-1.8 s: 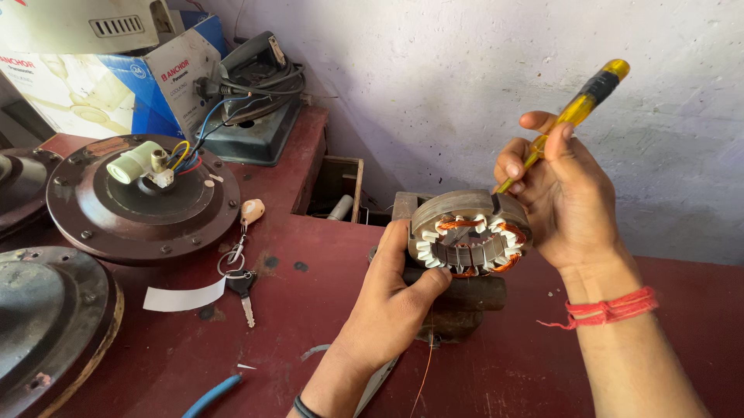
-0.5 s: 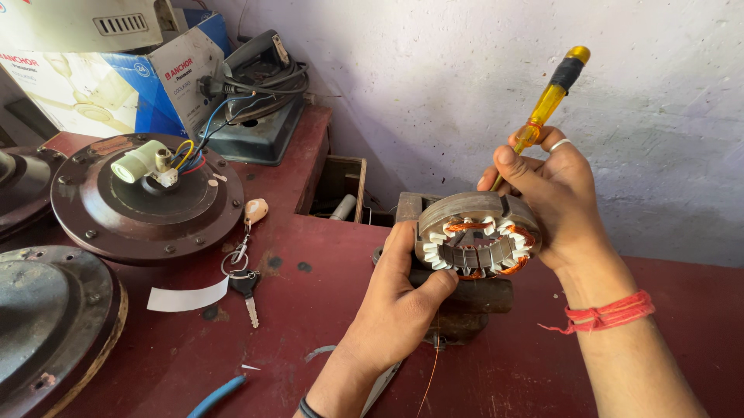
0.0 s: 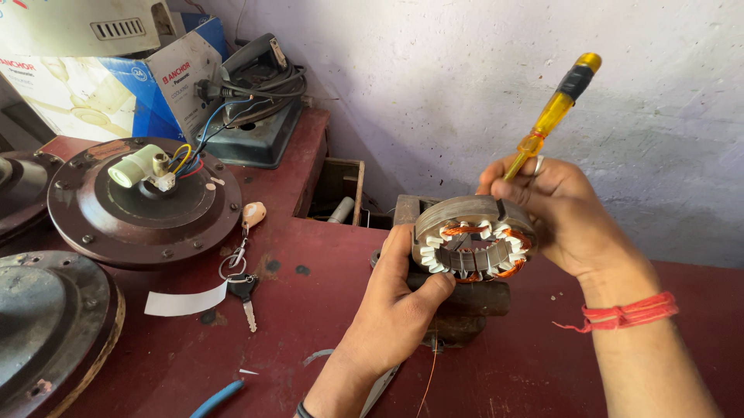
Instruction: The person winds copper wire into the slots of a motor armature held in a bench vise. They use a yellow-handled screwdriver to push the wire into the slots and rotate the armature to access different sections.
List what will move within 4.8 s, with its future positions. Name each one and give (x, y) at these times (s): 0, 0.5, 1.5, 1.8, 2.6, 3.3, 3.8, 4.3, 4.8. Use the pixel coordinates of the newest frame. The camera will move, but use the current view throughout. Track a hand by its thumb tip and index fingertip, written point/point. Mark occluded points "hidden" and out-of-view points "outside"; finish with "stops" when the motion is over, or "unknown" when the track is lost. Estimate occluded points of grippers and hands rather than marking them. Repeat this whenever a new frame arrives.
yellow-handled screwdriver: (534, 142) (468, 177) (501, 143) (489, 149) (500, 139) (473, 160) (502, 126) (480, 130) (479, 138)
left hand: (448, 278)/(445, 239) (454, 276)/(449, 238) (458, 278)/(448, 234) (451, 280)/(446, 231) (448, 279)/(448, 239) (452, 278)/(448, 229) (465, 277)/(440, 242) (469, 277)/(443, 246) (461, 279)/(446, 245)
right hand: (495, 183)/(485, 183) (479, 187)/(466, 193) (484, 175)/(479, 185) (473, 180)/(473, 190) (481, 174)/(476, 180) (460, 184)/(457, 197) (483, 180)/(461, 173) (478, 183)/(445, 176) (477, 178)/(468, 192)

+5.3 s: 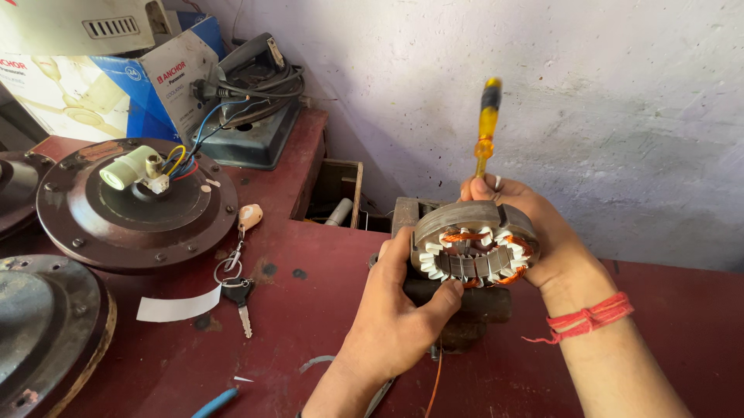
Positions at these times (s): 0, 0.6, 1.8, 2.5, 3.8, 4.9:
yellow-handled screwdriver: (484, 149) (482, 150) (536, 354) stops
left hand: (457, 288)/(442, 248) (459, 284)/(438, 246) (465, 288)/(456, 246) (455, 285)/(447, 248) (435, 272)/(439, 237) (431, 262)/(425, 229)
right hand: (478, 183)/(473, 201) (472, 184)/(469, 196) (485, 283)/(483, 256) (475, 270)/(472, 253) (537, 262)/(526, 220) (536, 254)/(531, 225)

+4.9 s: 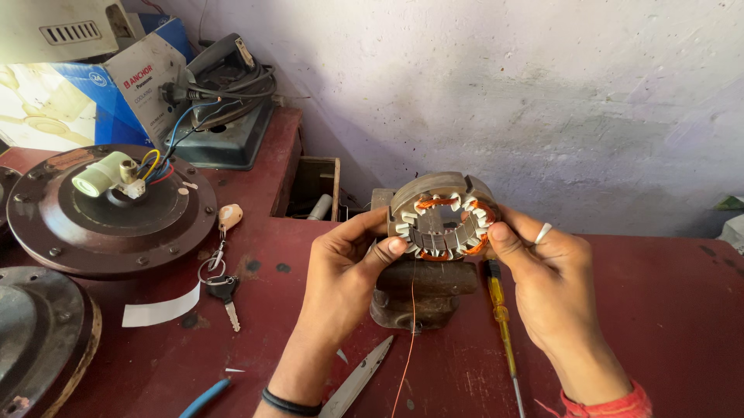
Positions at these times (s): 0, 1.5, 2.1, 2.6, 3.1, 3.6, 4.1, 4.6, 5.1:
yellow-handled screwdriver: (502, 319) (502, 319) (502, 319) (533, 311) (489, 290) (509, 286) (497, 296) (481, 300) (491, 306)
left hand: (402, 245)/(396, 215) (409, 238)/(405, 191) stops
right hand: (496, 230)/(490, 205) (494, 229)/(482, 203) (501, 231)/(483, 211) (510, 288)/(520, 283) (495, 282)/(511, 258) (508, 264)/(541, 233) (494, 274)/(531, 237) (481, 287)/(508, 246) (522, 278)/(538, 276)

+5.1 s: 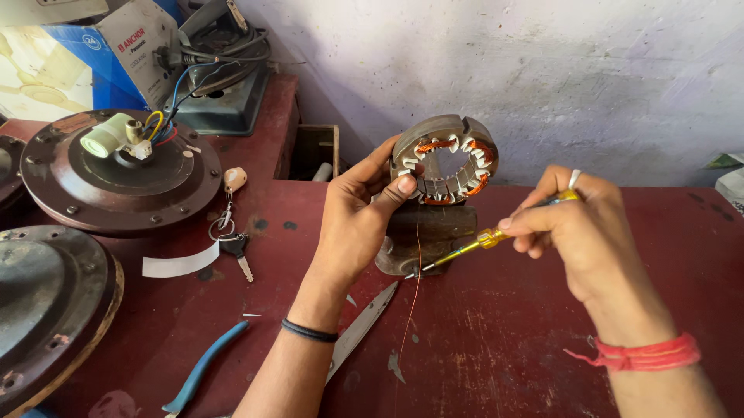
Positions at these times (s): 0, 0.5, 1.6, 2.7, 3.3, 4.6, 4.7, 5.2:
yellow-handled screwdriver: (488, 239) (493, 247) (494, 273) stops
ring-shaped motor armature with copper coils: (444, 160) (445, 160) (444, 157) (447, 153) (454, 147) (453, 148) (451, 146) (463, 130)
left hand: (415, 182)/(408, 138) (415, 182)/(408, 140) (412, 179)/(407, 135) (437, 207)/(418, 153) (444, 205)/(430, 176) (443, 210)/(422, 170) (444, 211)/(423, 170) (453, 231)/(418, 169)
right hand: (517, 219)/(532, 215) (517, 215)/(533, 222) (594, 139)/(580, 190) (506, 190)/(519, 219) (493, 208)/(491, 214) (496, 211)/(503, 208) (508, 214)/(512, 230) (520, 217)/(524, 241)

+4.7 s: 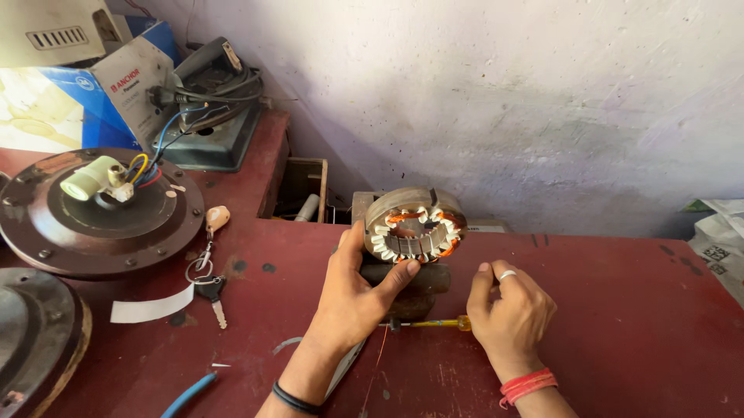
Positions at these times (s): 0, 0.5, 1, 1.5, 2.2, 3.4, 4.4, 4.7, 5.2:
ring-shaped motor armature with copper coils: (415, 225) (425, 216) (470, 259) (510, 304) (510, 304) (453, 264) (430, 243) stops
thin copper wire strand: (381, 348) (381, 348) (381, 348) (426, 409) outside outside outside outside outside
left hand: (417, 264)/(398, 222) (424, 288)/(393, 222) (443, 323)/(404, 235) outside (366, 308)/(387, 319) (401, 268)/(421, 310) (401, 283)/(412, 314) (407, 296)/(413, 325) (392, 330)/(394, 360)
right hand: (483, 262)/(487, 277) (493, 268)/(497, 292) (516, 285)/(525, 316) (437, 373)/(438, 337) (432, 306)/(435, 297) (464, 292)/(438, 223) (428, 286)/(407, 237) (431, 284)/(410, 237) (427, 290)/(412, 240)

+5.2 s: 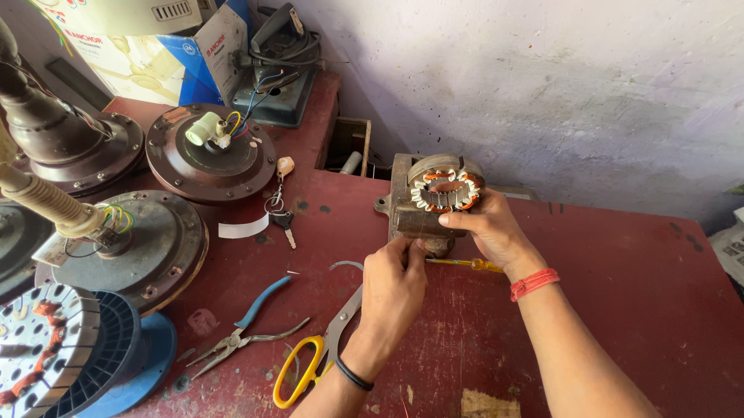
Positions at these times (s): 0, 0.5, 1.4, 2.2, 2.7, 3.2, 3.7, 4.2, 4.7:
thin copper wire strand: (402, 401) (384, 326) stops
left hand: (418, 239)/(418, 259) (431, 220)/(398, 181) (435, 210)/(426, 184) (432, 207)/(422, 182) (429, 211)/(424, 180) (434, 207)/(425, 183) (431, 211)/(420, 184) (422, 216)/(425, 182) (425, 212)/(428, 187)
right hand: (443, 222)/(437, 190) (444, 211)/(440, 189) (448, 212)/(445, 189) (444, 215)/(439, 198) (444, 210)/(441, 191) (440, 215)/(443, 201) (444, 212)/(444, 198) (437, 203)/(442, 196) (440, 210)/(445, 192)

